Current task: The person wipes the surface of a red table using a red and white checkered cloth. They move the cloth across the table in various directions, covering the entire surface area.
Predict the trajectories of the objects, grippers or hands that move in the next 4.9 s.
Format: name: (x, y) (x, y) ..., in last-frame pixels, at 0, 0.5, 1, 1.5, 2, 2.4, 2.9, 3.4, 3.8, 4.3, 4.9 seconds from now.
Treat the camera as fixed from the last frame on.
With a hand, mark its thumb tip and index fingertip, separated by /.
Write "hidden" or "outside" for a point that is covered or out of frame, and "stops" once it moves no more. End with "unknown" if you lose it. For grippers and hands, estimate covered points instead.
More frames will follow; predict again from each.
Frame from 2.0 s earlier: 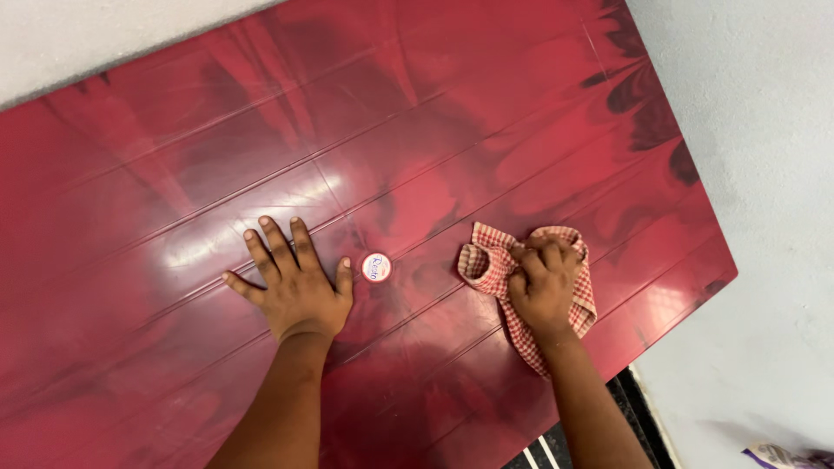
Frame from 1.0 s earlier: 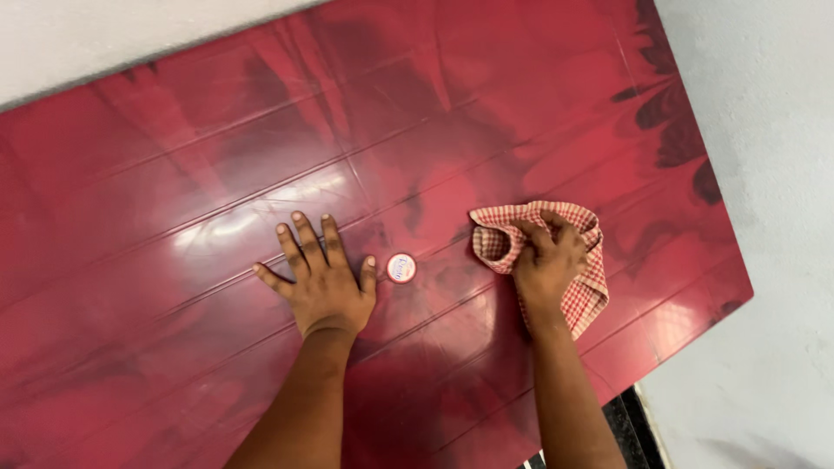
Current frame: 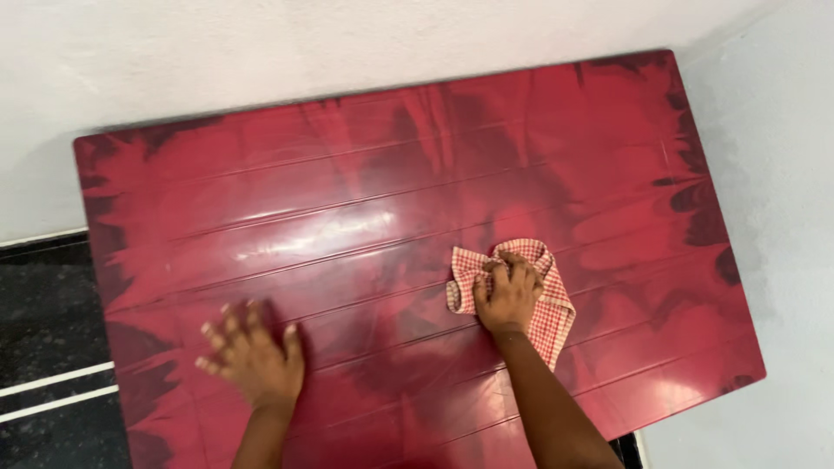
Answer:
red and white checkered cloth: (519, 293) (489, 299) (359, 335) (544, 246) (385, 293) (595, 235) (465, 265) (373, 247) (539, 196) (497, 204) (324, 199)
left hand: (299, 327)/(256, 303) (287, 363)/(233, 347) (284, 374)/(227, 356) (289, 373)/(233, 357) stops
right hand: (480, 279)/(491, 271) (451, 288)/(463, 276) (318, 356)/(315, 332) (511, 236)/(525, 221) (353, 302)/(349, 273) (560, 235)/(568, 211) (423, 261)/(429, 242) (332, 274)/(321, 238) (503, 196)/(507, 174) (457, 196)/(474, 173) (280, 230)/(262, 197)

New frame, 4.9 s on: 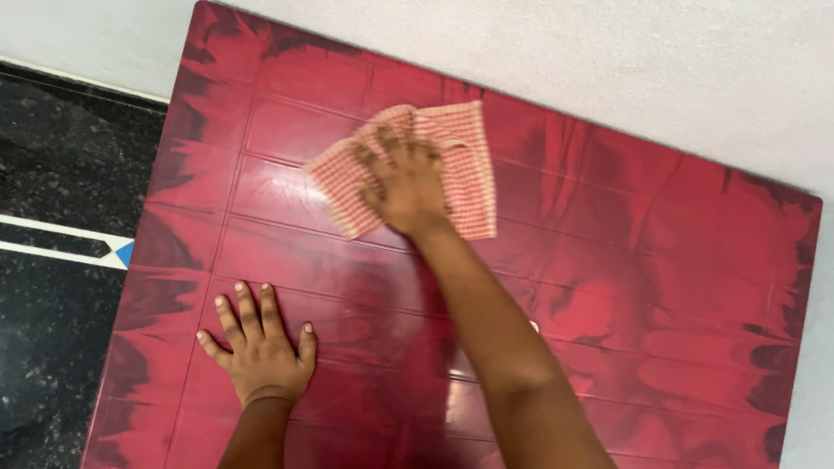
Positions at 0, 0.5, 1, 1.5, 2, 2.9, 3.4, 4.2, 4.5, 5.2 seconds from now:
red and white checkered cloth: (410, 172) (596, 208) (538, 169) (338, 206) (398, 266) (398, 266) (360, 221) (232, 77) (210, 85) (430, 180)
left hand: (308, 326)/(263, 285) (307, 323)/(261, 282) (309, 322)/(266, 283) (311, 324)/(269, 289) (310, 329)/(266, 289) (307, 333)/(267, 293) (395, 264)/(391, 216) (286, 109)/(266, 53) (250, 87)/(214, 33) (451, 215)/(457, 167)
right hand: (362, 187)/(361, 146) (566, 194)/(575, 173) (498, 146)/(528, 120) (285, 241)/(270, 200) (482, 274)/(506, 251) (431, 278)/(467, 251) stops

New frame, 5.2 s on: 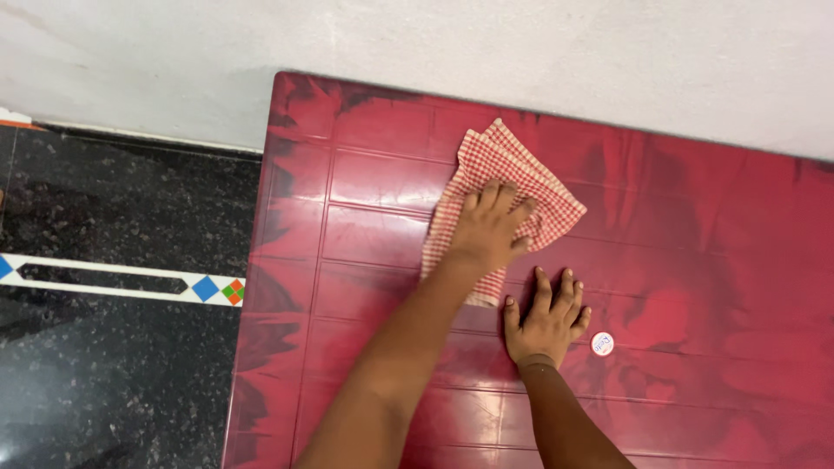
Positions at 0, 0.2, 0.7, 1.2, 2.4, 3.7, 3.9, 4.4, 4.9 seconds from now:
red and white checkered cloth: (498, 208) (448, 184) (306, 171) (292, 301) (377, 239) (337, 224) (313, 228) (477, 241) (510, 252)
left hand: (525, 240)/(526, 195) (480, 211)/(472, 170) (344, 183)/(324, 147) (338, 301)/(304, 260) (418, 246)/(392, 215) (381, 236)/(365, 206) (363, 228)/(335, 208) (513, 251)/(514, 229) (557, 285)/(564, 263)

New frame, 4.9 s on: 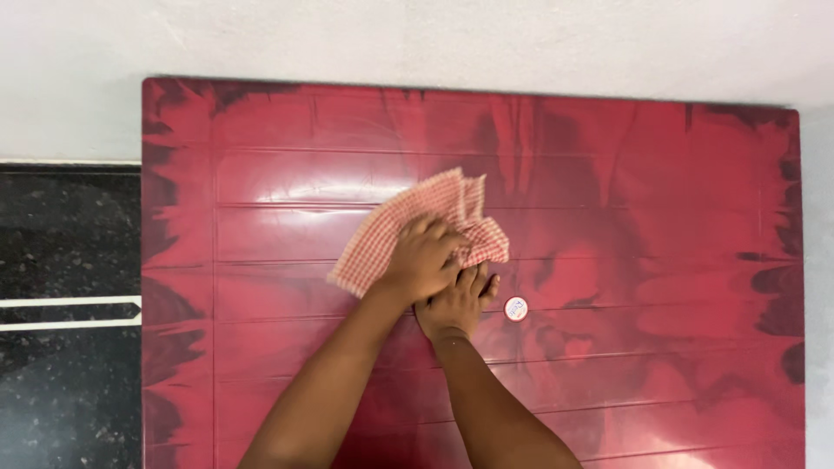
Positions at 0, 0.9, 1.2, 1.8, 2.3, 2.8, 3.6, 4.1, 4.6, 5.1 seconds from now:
red and white checkered cloth: (417, 234) (374, 292) (523, 305) (540, 213) (313, 201) (563, 258) (318, 196) (335, 216) (515, 224) (690, 286)
left hand: (457, 262)/(463, 239) (302, 344)/(254, 321) (304, 349)/(254, 325) (306, 350)/(257, 325) stops
right hand: (419, 286)/(452, 256) (445, 277)/(435, 272) (630, 309)/(615, 284) (500, 212)/(505, 205) (302, 224)/(294, 217) (614, 244)/(614, 226) (231, 231)/(211, 217) (271, 294)/(255, 283) (456, 274)/(450, 260) (614, 251)/(615, 245)

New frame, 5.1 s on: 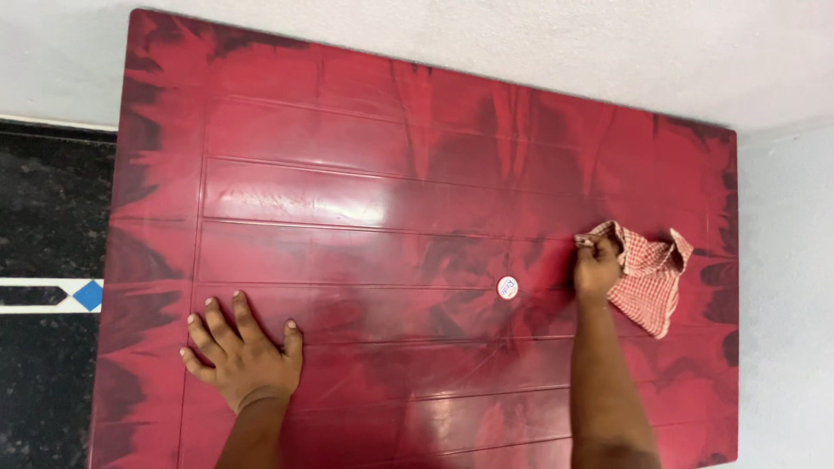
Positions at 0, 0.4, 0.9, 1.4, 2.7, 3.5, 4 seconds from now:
red and white checkered cloth: (644, 274) (477, 245) (419, 264) (547, 296) (262, 239) (596, 305) (470, 287)
right hand: (580, 241)/(581, 236) (391, 248)/(390, 239) (503, 256)/(496, 243) (501, 272)/(531, 248) (233, 298)/(200, 277) (572, 295)/(576, 273) (430, 313)/(421, 295)

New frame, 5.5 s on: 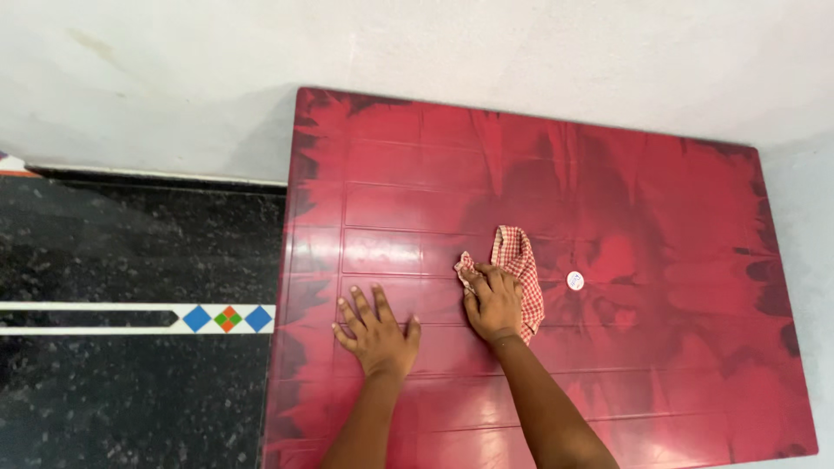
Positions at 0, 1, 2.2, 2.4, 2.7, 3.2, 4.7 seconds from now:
red and white checkered cloth: (508, 280) (342, 337) (352, 364) (356, 375) (341, 280) (341, 352) (587, 343)
left hand: (409, 318)/(371, 284) (313, 342)/(277, 314) (304, 345)/(280, 316) (303, 345)/(280, 316) (304, 346)/(282, 317) (302, 349)/(282, 314) (367, 365)/(326, 336)
right hand: (469, 290)/(468, 270) (372, 309)/(368, 304) (326, 385)/(316, 345) (328, 394)/(317, 349) (311, 302)/(307, 247) (316, 366)/(310, 323) (584, 345)/(595, 323)

